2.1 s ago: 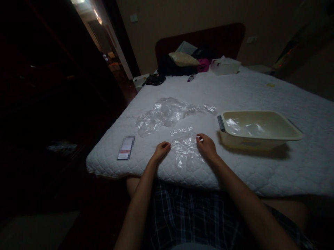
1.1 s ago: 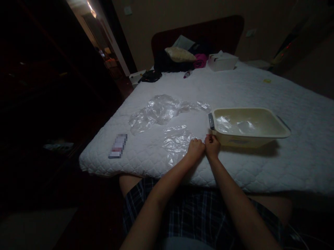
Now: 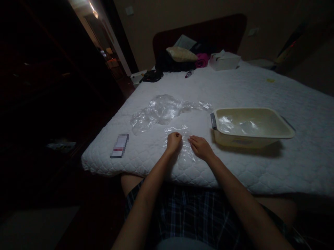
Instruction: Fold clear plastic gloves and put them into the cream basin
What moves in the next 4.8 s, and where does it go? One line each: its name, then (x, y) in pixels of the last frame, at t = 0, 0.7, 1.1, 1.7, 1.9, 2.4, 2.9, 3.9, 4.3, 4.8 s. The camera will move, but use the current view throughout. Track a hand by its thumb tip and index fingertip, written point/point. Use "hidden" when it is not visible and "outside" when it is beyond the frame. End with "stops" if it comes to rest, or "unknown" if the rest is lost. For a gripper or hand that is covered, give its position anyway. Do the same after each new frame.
clear plastic glove: (185, 145) (185, 146) (186, 146) (186, 146) (186, 146) (184, 146) (180, 146) (179, 148) stops
left hand: (181, 135)/(182, 137) (182, 137)/(182, 138) (182, 137)/(181, 138) (181, 137)/(181, 138) (182, 136)/(181, 138) (175, 131)/(175, 132) (164, 131)/(164, 134) (169, 132)/(169, 131) stops
right hand: (192, 144)/(187, 140) (192, 146)/(188, 142) (192, 145)/(189, 142) (195, 143)/(191, 139) (197, 142)/(193, 138) (198, 138)/(197, 137) (193, 130)/(193, 131) (190, 130)/(190, 129) (192, 129)/(191, 131) (190, 133)/(190, 132)

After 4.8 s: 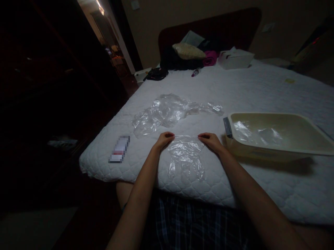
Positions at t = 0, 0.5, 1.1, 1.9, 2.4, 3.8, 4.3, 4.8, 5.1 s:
clear plastic glove: (186, 157) (186, 157) (187, 156) (186, 158) (187, 157) (183, 161) (183, 161) (182, 162) (181, 162)
left hand: (176, 138)/(174, 136) (174, 137)/(173, 136) (168, 139)/(169, 141) (174, 142)/(173, 141) (174, 143)/(173, 141) (170, 142)/(167, 144) (171, 146)/(172, 152) stops
right hand: (199, 138)/(198, 137) (200, 138)/(200, 137) (206, 139)/(206, 141) (202, 142)/(201, 141) (203, 142)/(203, 141) (204, 149)/(200, 145) (206, 154)/(199, 148) (192, 153)/(191, 150) (190, 152)/(188, 150)

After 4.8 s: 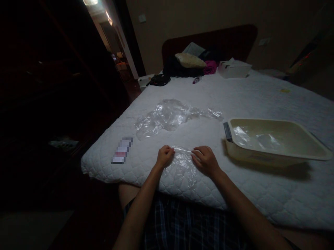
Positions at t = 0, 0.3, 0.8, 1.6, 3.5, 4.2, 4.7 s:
right hand: (193, 156)/(192, 153) (191, 155)/(189, 153) (189, 156)/(186, 154) (189, 158)/(185, 157) (200, 154)/(202, 157) (197, 155)/(199, 158) (199, 152)/(199, 152)

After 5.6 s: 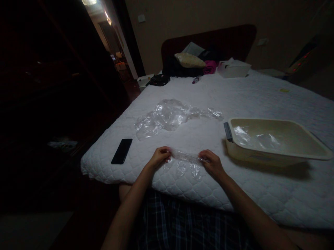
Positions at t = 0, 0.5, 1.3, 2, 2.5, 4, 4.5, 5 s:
clear plastic glove: (186, 162) (183, 162) (184, 162) (178, 160) (181, 162) (182, 160) (182, 161) (185, 158)
left hand: (172, 154)/(171, 151) (167, 152)/(168, 147) (169, 163)/(173, 162) (155, 159)/(159, 155) (129, 159)/(122, 152) (167, 149)/(165, 149) (172, 157)/(169, 155) (173, 152)/(170, 151)

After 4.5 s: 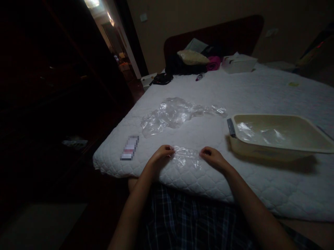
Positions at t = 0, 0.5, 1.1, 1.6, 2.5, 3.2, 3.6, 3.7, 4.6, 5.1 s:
left hand: (177, 152)/(174, 151) (178, 148)/(175, 147) (177, 149)/(174, 148) (174, 145)/(173, 149) (175, 148)/(173, 147) (174, 148)/(173, 142) (174, 149)/(175, 146) (174, 149)/(175, 146) (174, 170)/(180, 169) (174, 175)/(181, 167)
right hand: (201, 154)/(201, 155) (204, 151)/(203, 150) (203, 150)/(202, 151) (201, 152)/(202, 153) (202, 154)/(201, 152) (200, 149)/(201, 149) (198, 150)/(199, 149) (198, 150)/(199, 149) (206, 166)/(202, 165) (197, 154)/(195, 151)

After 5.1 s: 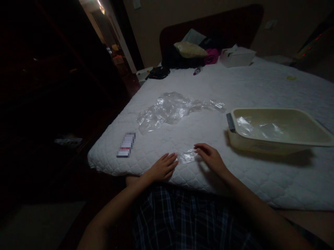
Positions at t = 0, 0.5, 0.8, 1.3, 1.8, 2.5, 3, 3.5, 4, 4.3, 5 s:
clear plastic glove: (187, 156) (185, 156) (189, 154) (189, 153) (186, 150) (184, 150) (186, 150) (186, 143) (184, 141) stops
left hand: (172, 171)/(179, 163) (173, 170)/(179, 161) (173, 171)/(178, 160) (172, 170)/(178, 161) (176, 176)/(183, 170) (174, 153)/(179, 149) (180, 153)/(182, 152) (183, 148)/(182, 150) (182, 148)/(181, 152) (183, 147)/(181, 152) (178, 141)/(178, 139)
right hand: (196, 150)/(193, 147) (200, 147)/(196, 147) (206, 146)/(204, 145) (195, 161)/(192, 162) (195, 153)/(192, 153) (193, 158)/(188, 155) (192, 154)/(189, 153) (192, 150)/(192, 146) (191, 153)/(185, 147) stops

